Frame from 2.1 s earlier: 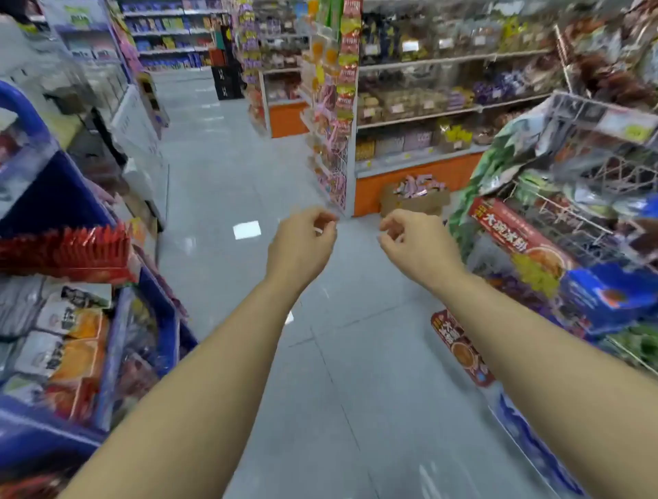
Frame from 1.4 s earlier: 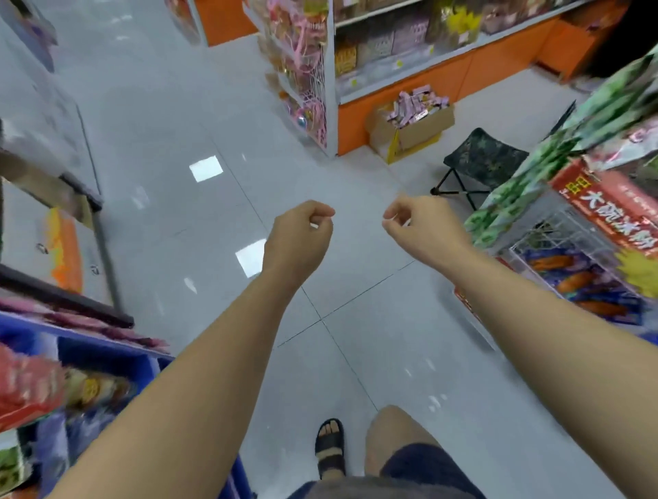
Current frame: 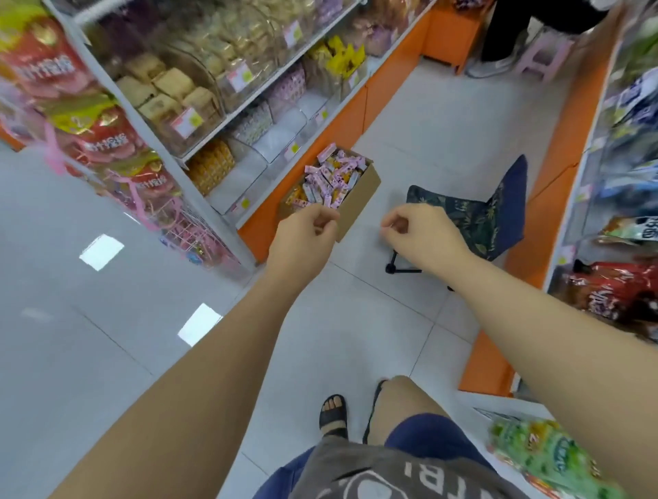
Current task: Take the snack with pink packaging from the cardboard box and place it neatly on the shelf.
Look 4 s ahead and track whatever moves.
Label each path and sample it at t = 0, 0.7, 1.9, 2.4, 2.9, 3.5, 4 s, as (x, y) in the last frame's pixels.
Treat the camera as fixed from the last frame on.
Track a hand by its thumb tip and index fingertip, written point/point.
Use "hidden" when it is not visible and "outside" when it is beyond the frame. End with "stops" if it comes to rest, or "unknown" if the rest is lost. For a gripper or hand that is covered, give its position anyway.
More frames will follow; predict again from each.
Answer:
left hand: (330, 217)/(339, 213) (379, 63)/(383, 65) outside/(323, 0) (323, 69)/(323, 72) (326, 176)/(322, 178) (336, 180)/(326, 182) (331, 181)/(324, 182)
right hand: (387, 227)/(381, 226) (407, 76)/(404, 80) outside (338, 62)/(339, 67) (343, 166)/(343, 164) (349, 171)/(343, 164) (341, 160)/(336, 152)

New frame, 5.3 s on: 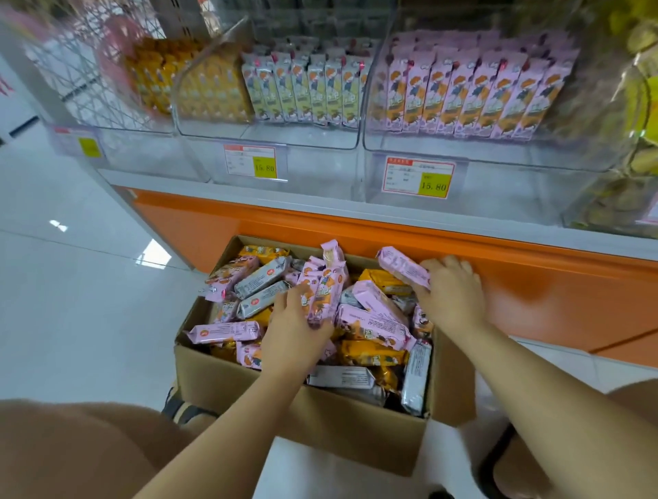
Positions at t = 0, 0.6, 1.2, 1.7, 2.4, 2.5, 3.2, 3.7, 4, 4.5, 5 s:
pink snack packet: (327, 293) (326, 295) (323, 255) (445, 31) (446, 154) (444, 157) (466, 148) (492, 127) (491, 120) (506, 106) (484, 98)
pink snack packet: (307, 285) (308, 286) (297, 254) (399, 60) (421, 160) (417, 166) (432, 188) (445, 186) (452, 187) (459, 178) (447, 116)
pink snack packet: (373, 327) (366, 327) (377, 280) (528, 103) (476, 174) (491, 182) stops
pink snack packet: (378, 302) (363, 304) (386, 255) (539, 17) (487, 139) (489, 131) (523, 155) stops
pink snack packet: (404, 268) (372, 307) (399, 271) (555, 39) (573, 62) (575, 65) (593, 89) stops
left hand: (326, 315)/(306, 282) (330, 320)/(309, 288) (332, 290)/(306, 247) (444, 85)/(421, 17) (440, 166)/(434, 136) (436, 162)/(427, 130) (448, 164)/(429, 135) (458, 167)/(444, 156) (463, 168)/(452, 155) (467, 156)/(470, 134) (458, 84)/(486, 37)
right hand: (419, 277)/(420, 261) (370, 338)/(375, 268) (384, 296)/(384, 227) (516, 84)/(544, 6) (477, 167)/(492, 138) (469, 148)/(478, 109) (458, 141)/(465, 113) (479, 117)/(502, 97) (488, 101)/(502, 94) (508, 74)/(518, 60) (458, 89)/(459, 62)

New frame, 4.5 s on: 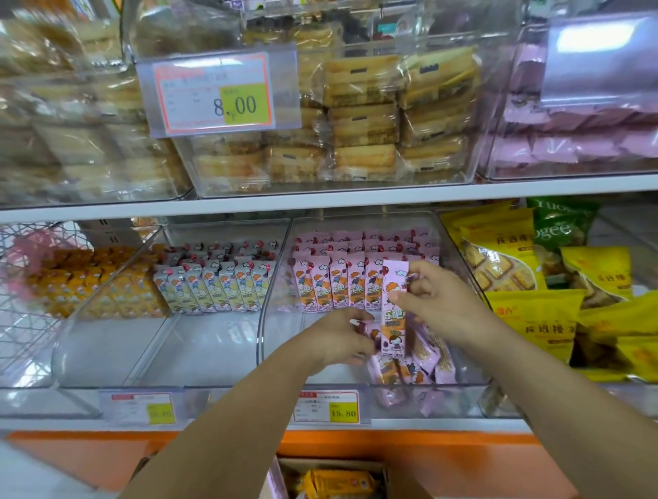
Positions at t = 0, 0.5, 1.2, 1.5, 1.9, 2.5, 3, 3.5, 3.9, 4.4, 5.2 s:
pink snack packet: (394, 309) (371, 314) (325, 296) stops
pink snack packet: (378, 355) (348, 318) (308, 298) stops
pink snack packet: (411, 368) (411, 368) (411, 368) (411, 368) (411, 368) (385, 364) (354, 310) (350, 269) (357, 279) (340, 302) (343, 289)
pink snack packet: (424, 350) (424, 350) (424, 350) (424, 350) (424, 350) (395, 340) (396, 286) (382, 287) (386, 282) (359, 298) (364, 294)
left hand: (374, 352)/(374, 322) (343, 310)/(356, 273) (282, 284)/(289, 272) (279, 285)/(290, 272) (379, 324)/(381, 305) (376, 347)/(379, 338) (351, 297)/(345, 264) (335, 283)/(332, 277) (347, 309)/(349, 281) (277, 292)/(292, 279) (278, 290)/(294, 280)
right hand: (385, 290)/(392, 270) (344, 316)/(341, 286) (306, 285)/(310, 258) (317, 287)/(312, 252) (400, 321)/(387, 303) (397, 362)/(380, 320) (386, 282)/(393, 281) (391, 261)/(386, 265) (360, 260)/(365, 246) (338, 292)/(347, 282) (356, 274)/(369, 252)

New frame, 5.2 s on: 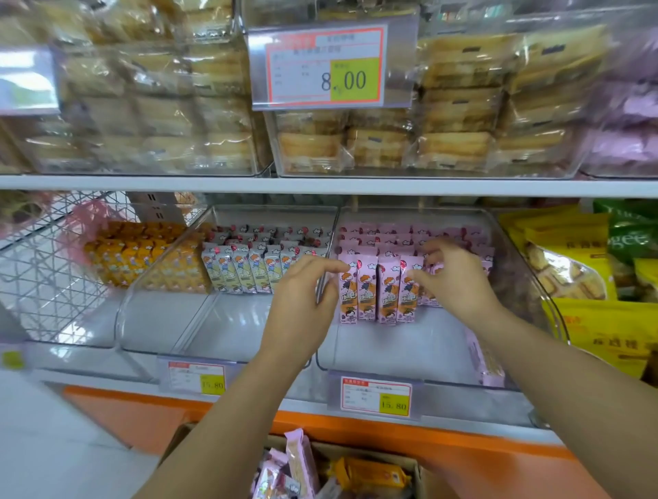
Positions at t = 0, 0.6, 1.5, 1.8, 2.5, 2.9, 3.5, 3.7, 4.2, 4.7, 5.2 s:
pink snack packet: (486, 360) (503, 360) (496, 297) (502, 301) (480, 300) (484, 299) (479, 300) stops
pink snack packet: hidden hidden hidden hidden hidden hidden (299, 469) (299, 469) (281, 464) outside outside
pink snack packet: hidden hidden hidden hidden hidden hidden outside outside (171, 498) outside outside
left hand: (333, 276)/(349, 268) (475, 347)/(494, 341) (468, 299)/(469, 288) (484, 294)/(489, 282) (484, 286)/(475, 256) (480, 287)/(477, 255) (278, 475)/(287, 463) outside/(221, 482) outside/(164, 485) outside outside
right hand: (406, 268)/(420, 247) (537, 301)/(531, 288) (520, 291)/(522, 253) (507, 285)/(521, 255) (531, 299)/(532, 283) (536, 295)/(535, 278) (339, 493)/(330, 473) outside/(297, 465) (274, 465)/(286, 422) (244, 458)/(255, 460) (245, 494)/(263, 486)

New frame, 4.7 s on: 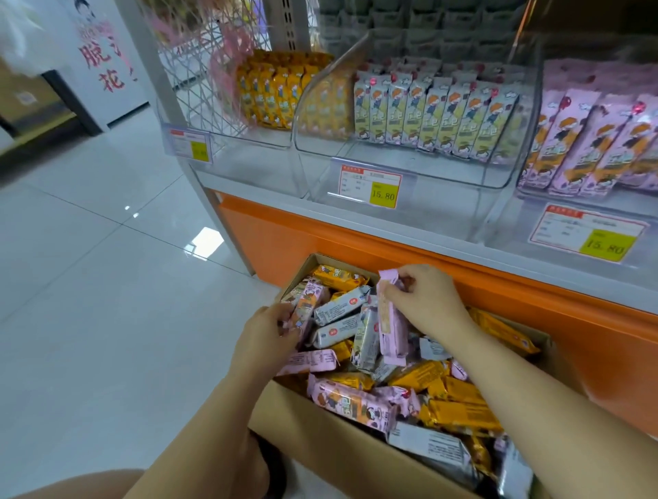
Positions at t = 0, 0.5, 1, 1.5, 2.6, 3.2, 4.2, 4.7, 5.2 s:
pink snack packet: (392, 319) (396, 340) (411, 334) (372, 361) (413, 280) (369, 285) (406, 254) outside outside
pink snack packet: (352, 403) (352, 403) (352, 403) (356, 404) (385, 310) (355, 309) (388, 263) outside outside
pink snack packet: (307, 361) (316, 359) (324, 355) (332, 362) (338, 357) (342, 352) (366, 320) outside outside
pink snack packet: (305, 308) (307, 311) (307, 311) (307, 311) (307, 311) (310, 305) (341, 300) outside (641, 140)
left hand: (294, 323)/(292, 302) (306, 372)/(310, 319) (311, 368)/(315, 337) (316, 381)/(325, 350) (328, 359)/(321, 317) (326, 346)/(322, 304) (353, 319)/(353, 267) outside (646, 166)/outside
right hand: (384, 280)/(390, 286) (377, 310)/(389, 311) (399, 312)/(400, 293) (370, 417)/(362, 355) (392, 336)/(395, 301) (371, 338)/(359, 292) (381, 322)/(401, 290) outside outside

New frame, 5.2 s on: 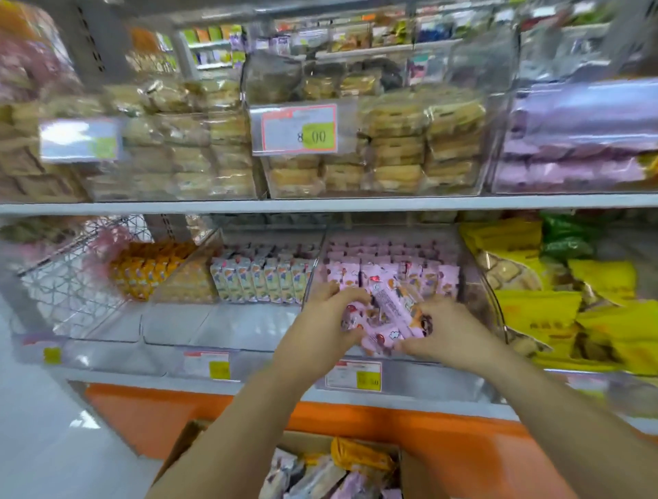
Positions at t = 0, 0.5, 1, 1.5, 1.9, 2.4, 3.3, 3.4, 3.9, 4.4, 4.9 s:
pink snack packet: (411, 307) (419, 330) (426, 352) stops
pink snack packet: (392, 303) (393, 322) (408, 332) (409, 335) (414, 309) (414, 313) (429, 295) (430, 298) (430, 297) (428, 303) hidden
pink snack packet: (376, 334) (382, 347) (383, 338) (375, 342) (375, 342) (376, 338) (383, 302) (382, 303) (384, 306) (395, 298) (398, 295)
pink snack packet: (356, 314) (364, 324) (383, 313) (380, 314) (381, 312) (395, 309) (412, 290) (413, 291) (412, 295) (413, 290) hidden
left hand: (364, 328)/(372, 295) (372, 340)/(384, 314) (383, 330)/(393, 312) (380, 316)/(384, 285) (378, 313)/(383, 285) (392, 311)/(400, 289) (398, 265)/(375, 267) (396, 268)/(375, 271) (398, 271)/(378, 275) (403, 262)/(385, 268) (404, 255)/(386, 260)
right hand: (390, 345)/(418, 331) (388, 319)/(408, 345) (398, 314)/(396, 296) (400, 323)/(399, 301) (409, 292)/(407, 268) (388, 315)/(388, 280) (415, 281)/(419, 267) (417, 283)/(422, 269) (428, 273)/(420, 257) (415, 272)/(413, 267) (393, 292)/(390, 265)

